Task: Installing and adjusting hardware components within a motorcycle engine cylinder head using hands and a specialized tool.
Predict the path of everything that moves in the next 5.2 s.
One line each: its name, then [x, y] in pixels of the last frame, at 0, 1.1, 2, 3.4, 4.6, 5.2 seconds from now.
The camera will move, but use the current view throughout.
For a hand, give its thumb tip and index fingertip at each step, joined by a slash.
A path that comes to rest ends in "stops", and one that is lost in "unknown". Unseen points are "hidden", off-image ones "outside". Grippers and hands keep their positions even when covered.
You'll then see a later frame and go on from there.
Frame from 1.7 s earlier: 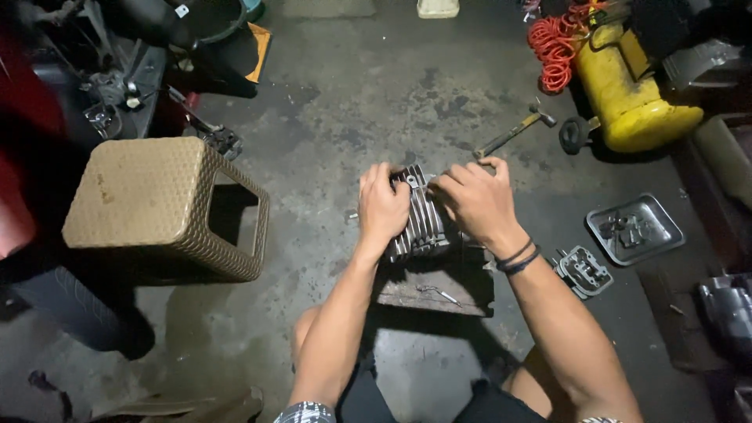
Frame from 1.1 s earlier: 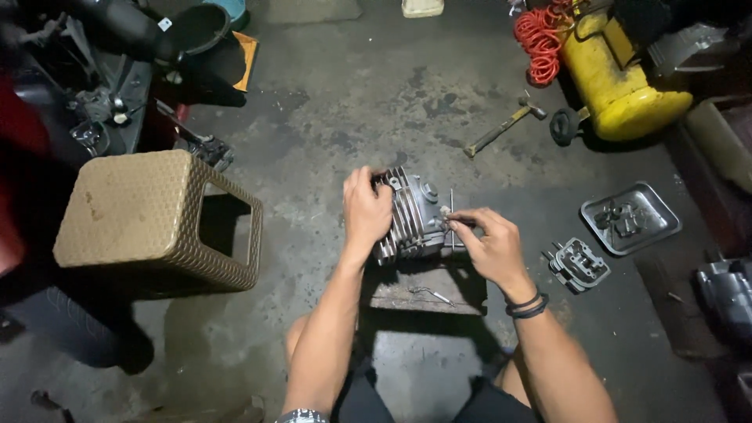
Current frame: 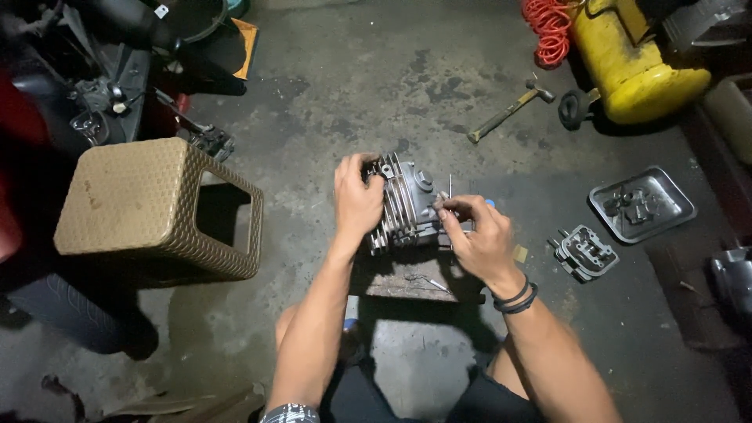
right hand: [442, 208]/[446, 205] [415, 166]/[417, 161] [412, 176]/[412, 169] [416, 213]/[413, 205] [410, 190]/[409, 180] [411, 191]/[405, 180]

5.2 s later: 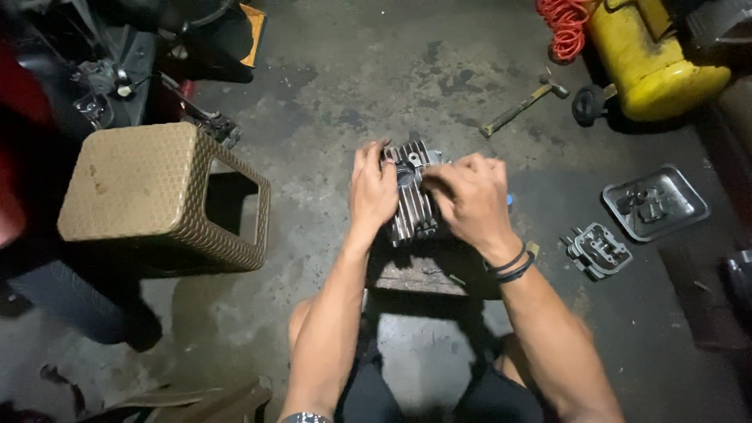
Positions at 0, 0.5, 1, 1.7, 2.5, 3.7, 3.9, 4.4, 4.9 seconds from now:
right hand: [430, 185]/[426, 175] [426, 188]/[423, 183] [437, 222]/[431, 218] [434, 234]/[430, 227] [435, 235]/[435, 225] [449, 208]/[449, 199] [434, 191]/[437, 184] [422, 192]/[429, 187] [422, 209]/[431, 206]

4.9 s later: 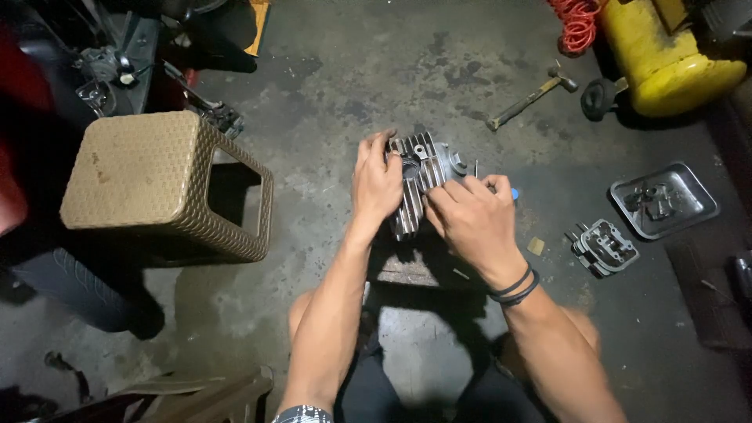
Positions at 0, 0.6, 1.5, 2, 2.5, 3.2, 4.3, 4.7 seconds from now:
left hand: [395, 156]/[394, 131] [394, 148]/[395, 129] [398, 153]/[396, 131] [398, 151]/[396, 131] [398, 152]/[396, 132] [397, 154]/[394, 135] [417, 167]/[402, 140] [416, 169]/[403, 141]
right hand: [427, 202]/[437, 199] [427, 198]/[428, 192] [419, 202]/[428, 201] [424, 197]/[429, 196] [424, 197]/[430, 196] [423, 218]/[433, 219] [475, 264]/[473, 252] [470, 270]/[470, 260]

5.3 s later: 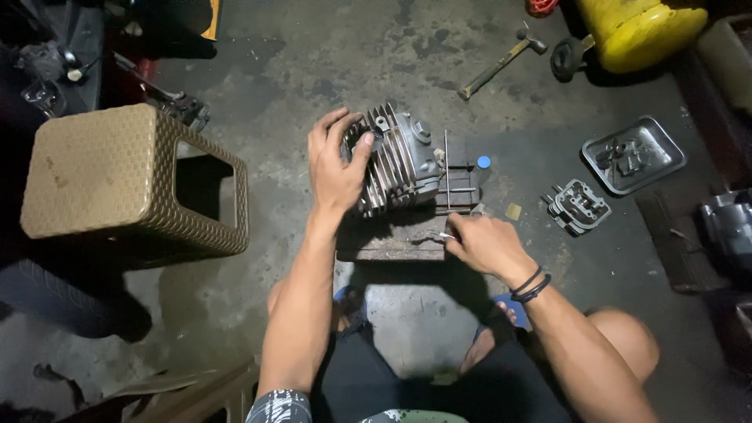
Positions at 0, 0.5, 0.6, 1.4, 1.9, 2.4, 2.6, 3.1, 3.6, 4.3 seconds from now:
small bent metal pick tool: [437, 237] [503, 185] [502, 184] [468, 191] [468, 195] [456, 220] [429, 227] [384, 225] stops
left hand: [373, 139]/[360, 117] [370, 138]/[361, 125] [371, 140]/[361, 124] [366, 137]/[360, 126] [457, 213]/[454, 174] [446, 219]/[442, 216] [425, 223]/[425, 223] [398, 224]/[398, 224] [399, 225]/[402, 223] [400, 222]/[399, 215]
right hand: [452, 242]/[459, 233] [511, 198]/[517, 189] [511, 194]/[515, 188] [482, 203]/[482, 195] [475, 203]/[474, 191] [458, 232]/[455, 211] [441, 232]/[437, 224] [412, 227]/[407, 219] [414, 226]/[407, 219] [417, 221]/[407, 210]

